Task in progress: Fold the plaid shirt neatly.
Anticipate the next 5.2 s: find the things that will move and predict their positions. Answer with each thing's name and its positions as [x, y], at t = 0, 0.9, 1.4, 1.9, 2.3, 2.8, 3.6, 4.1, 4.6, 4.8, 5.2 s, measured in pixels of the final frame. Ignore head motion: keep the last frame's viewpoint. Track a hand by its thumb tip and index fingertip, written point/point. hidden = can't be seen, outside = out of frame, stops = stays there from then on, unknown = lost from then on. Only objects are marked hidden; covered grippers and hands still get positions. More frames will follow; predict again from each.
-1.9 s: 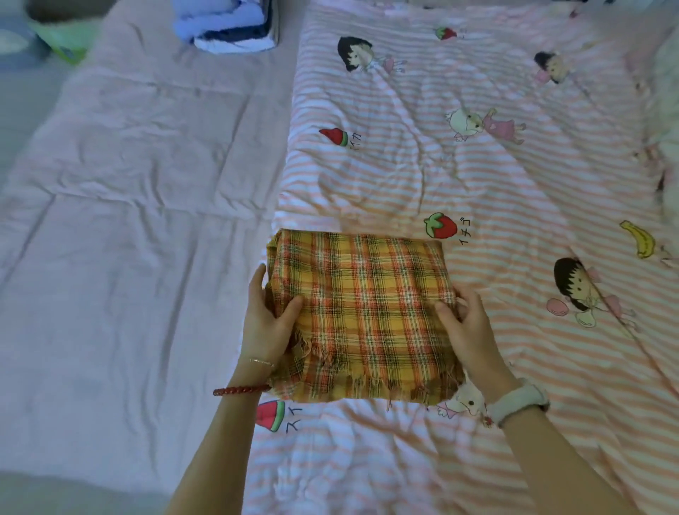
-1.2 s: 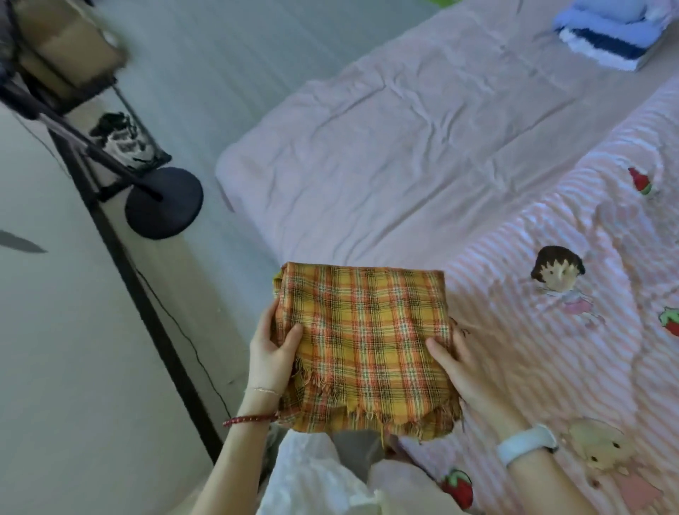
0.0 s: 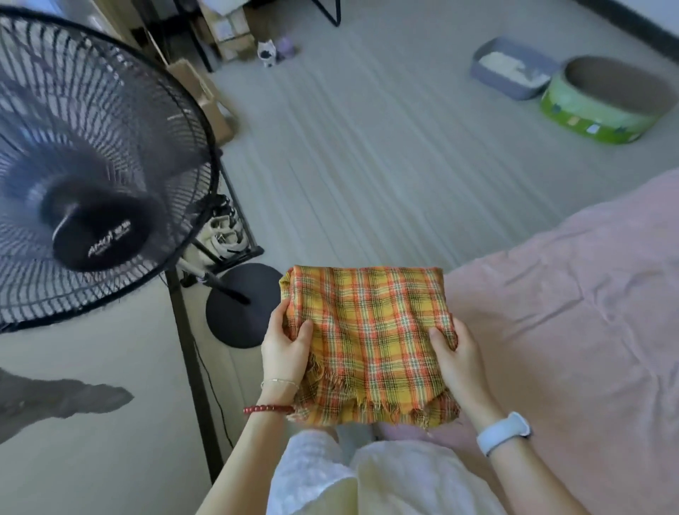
yellow plaid shirt: [369, 344] [461, 113] [615, 69] outside outside outside outside outside outside outside hidden
left hand: [308, 317]/[288, 295] [432, 79]/[425, 68] [604, 34]/[605, 24] outside outside outside outside outside outside outside [628, 178]/[628, 198]
right hand: [430, 325]/[428, 313] [514, 110]/[517, 112] [667, 83]/[675, 89] outside outside outside outside outside outside [676, 126]/[673, 142] [517, 145]/[507, 162]

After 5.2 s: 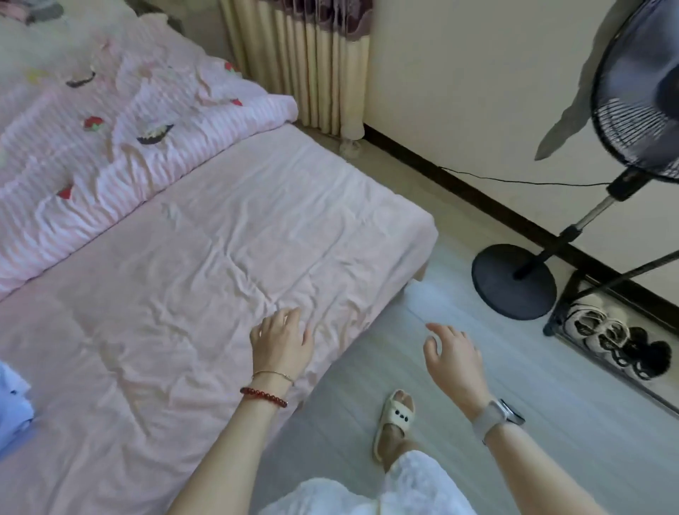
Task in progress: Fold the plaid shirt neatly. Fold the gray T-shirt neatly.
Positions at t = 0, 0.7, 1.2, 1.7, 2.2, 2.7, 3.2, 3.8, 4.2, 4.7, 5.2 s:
gray T-shirt with dog print: hidden hidden outside outside outside outside outside outside outside outside [173, 19]
left hand: [307, 322]/[300, 306] [409, 125]/[401, 121] [372, 68]/[362, 67] [324, 21]/[314, 24] outside outside outside [92, 9]/[76, 17] outside outside outside
right hand: [431, 336]/[426, 322] [489, 118]/[481, 125] [436, 45]/[433, 52] [364, 1]/[357, 8] outside outside outside outside outside outside [143, 2]/[136, 12]

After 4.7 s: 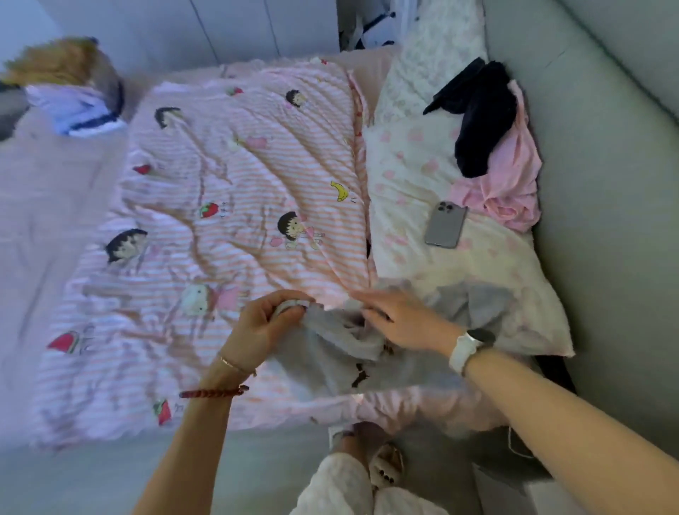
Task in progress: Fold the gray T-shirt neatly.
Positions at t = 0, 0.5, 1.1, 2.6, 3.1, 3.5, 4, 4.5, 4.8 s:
gray T-shirt with dog print: [377, 345] [255, 383] [217, 354] [209, 264] [215, 269] [214, 269] [222, 270] [234, 262] [235, 254]
left hand: [300, 308]/[311, 299] [121, 342]/[124, 320] [80, 291]/[97, 291] [127, 179]/[120, 169] [161, 317]/[157, 333] [143, 329]/[143, 337] [219, 262]/[211, 248] [275, 198]/[282, 186] [279, 187]/[283, 190]
right hand: [362, 311]/[347, 303] [268, 338]/[256, 314] [236, 279]/[235, 276] [238, 160]/[242, 145] [276, 303]/[279, 304] [287, 300]/[291, 307] [289, 236]/[291, 236] [283, 217]/[293, 222] [300, 220]/[298, 222]

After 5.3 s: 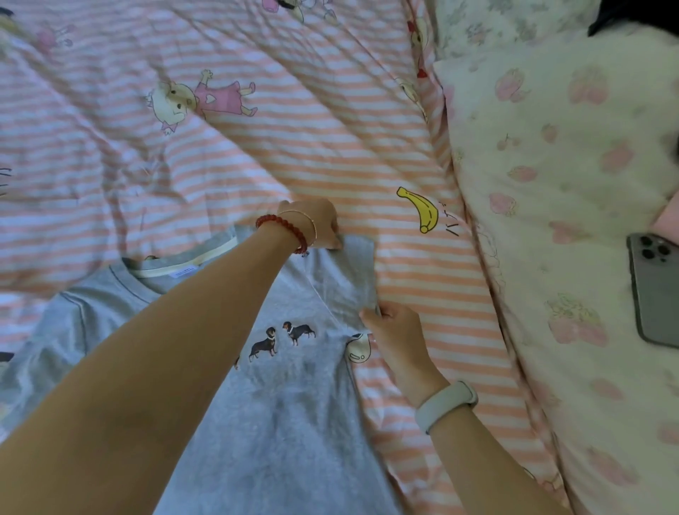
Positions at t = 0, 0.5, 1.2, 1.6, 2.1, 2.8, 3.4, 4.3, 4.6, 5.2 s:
gray T-shirt with dog print: [260, 398] [242, 415] [238, 424] [250, 422] [242, 420] [238, 428] [212, 453] [168, 449] [138, 462] [218, 435]
left hand: [344, 237]/[331, 232] [313, 221]/[325, 216] [261, 287]/[255, 285] [286, 235]/[274, 249] [272, 275]/[258, 294] [280, 320]/[271, 277] [57, 429]/[55, 438] [28, 412]/[2, 388] [25, 412]/[10, 399] [94, 397]/[82, 382]
right hand: [364, 310]/[366, 319] [345, 315]/[336, 307] [336, 364]/[315, 329] [349, 362]/[324, 338] [348, 345]/[340, 323] [304, 379]/[301, 332] [172, 424]/[155, 384] outside/[3, 370] outside [180, 337]/[161, 336]

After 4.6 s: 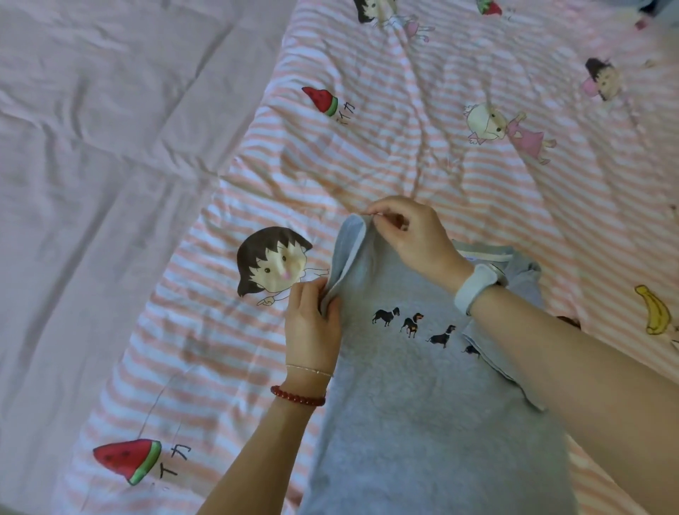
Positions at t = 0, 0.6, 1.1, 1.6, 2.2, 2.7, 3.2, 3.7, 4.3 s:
gray T-shirt with dog print: [435, 388] [446, 399] [443, 398] [443, 389] [475, 437] [462, 512] [443, 505] [438, 485] [424, 478]
left hand: [330, 296]/[325, 280] [376, 314]/[352, 295] [354, 327]/[342, 322] [411, 244]/[390, 226] [418, 294]/[414, 281] outside outside [380, 414]/[366, 366] outside/[372, 513]
right hand: [376, 216]/[360, 213] [447, 306]/[430, 296] [395, 266]/[391, 236] [517, 261]/[511, 246] [559, 332]/[561, 323] outside outside [512, 439]/[517, 401] outside

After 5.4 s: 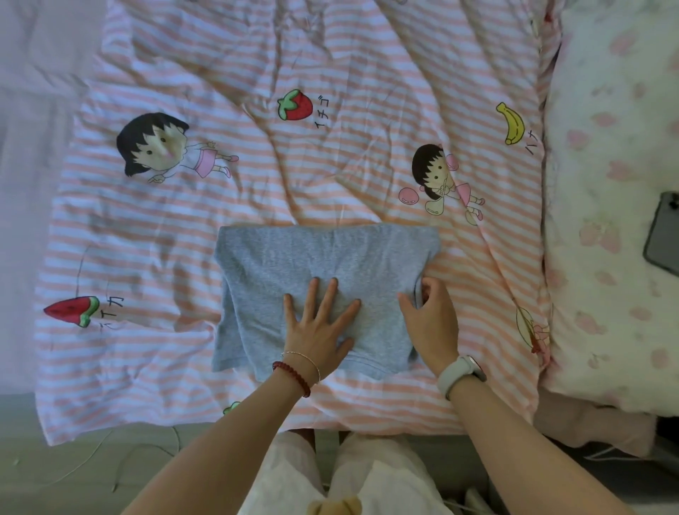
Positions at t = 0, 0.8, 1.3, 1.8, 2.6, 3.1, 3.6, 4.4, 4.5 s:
gray T-shirt with dog print: [329, 297] [272, 298] [269, 303] [269, 303] [284, 270] [275, 277] [147, 427] outside outside
left hand: [353, 336]/[358, 297] [234, 309]/[236, 309] [232, 280]/[220, 270] [239, 233]/[233, 226] [232, 243]/[227, 241] [209, 253]/[207, 251] [50, 437]/[49, 430] outside outside
right hand: [402, 290]/[413, 286] [300, 293]/[293, 273] [290, 288]/[285, 254] [301, 314]/[309, 312] [339, 269]/[341, 283] [321, 269]/[334, 263] [207, 374]/[201, 342] outside outside

